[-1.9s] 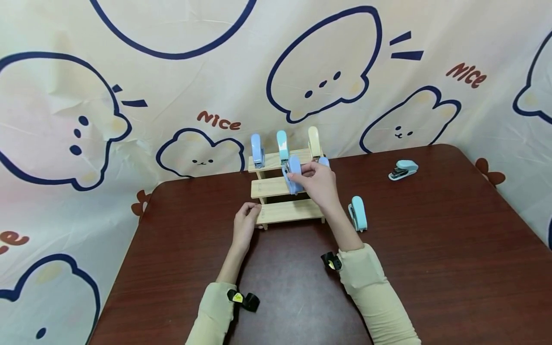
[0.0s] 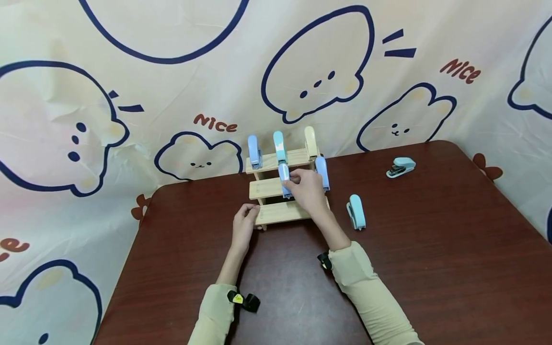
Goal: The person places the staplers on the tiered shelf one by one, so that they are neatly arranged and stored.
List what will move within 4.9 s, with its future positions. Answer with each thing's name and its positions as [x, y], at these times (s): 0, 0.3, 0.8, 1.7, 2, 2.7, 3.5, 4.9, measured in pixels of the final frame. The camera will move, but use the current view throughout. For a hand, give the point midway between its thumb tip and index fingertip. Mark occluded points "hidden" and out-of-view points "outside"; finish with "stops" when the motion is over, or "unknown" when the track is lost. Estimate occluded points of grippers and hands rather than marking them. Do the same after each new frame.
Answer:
turquoise stapler: [356, 212] [356, 212] [356, 212] [357, 211] [358, 206] [350, 205] [348, 201] [349, 181]
right hand: [279, 179] [278, 177] [296, 162] [347, 202] [349, 204] [343, 197] [340, 196] [346, 175]

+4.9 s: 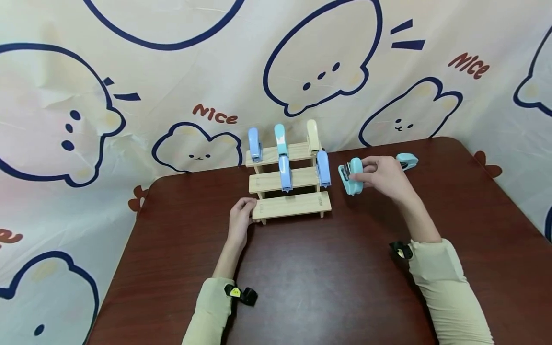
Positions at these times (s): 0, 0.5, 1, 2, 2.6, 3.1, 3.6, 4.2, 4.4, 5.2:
turquoise stapler: [352, 177] [350, 157] [348, 154] [307, 151] [272, 164] [265, 172] stops
right hand: [348, 171] [348, 148] [347, 145] [307, 143] [267, 160] [257, 170] stops

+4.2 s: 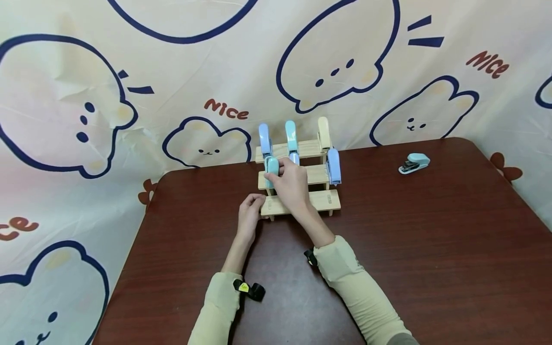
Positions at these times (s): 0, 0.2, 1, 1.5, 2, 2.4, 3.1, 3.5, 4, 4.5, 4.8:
right hand: [263, 172] [263, 172] [265, 169] [263, 169] [263, 166] [289, 143] [387, 136] [417, 152] [417, 161] [410, 173] [406, 169]

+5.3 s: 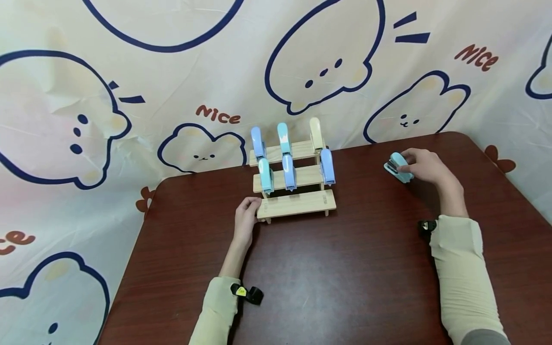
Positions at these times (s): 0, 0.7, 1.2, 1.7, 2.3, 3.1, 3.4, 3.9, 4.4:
turquoise stapler: [398, 168] [395, 171] [395, 171] [392, 169] [386, 158] [375, 153] [370, 154] [355, 157] [340, 169]
right hand: [394, 163] [390, 169] [389, 170] [386, 169] [382, 154] [372, 148] [368, 150] [356, 152] [339, 164]

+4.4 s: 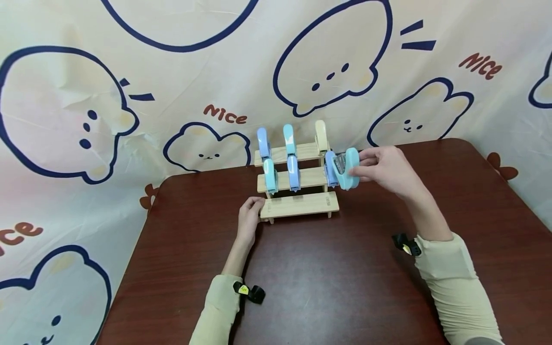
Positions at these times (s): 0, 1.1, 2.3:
turquoise stapler: [347, 170] [326, 198] hidden
right hand: [344, 166] [321, 199] unknown

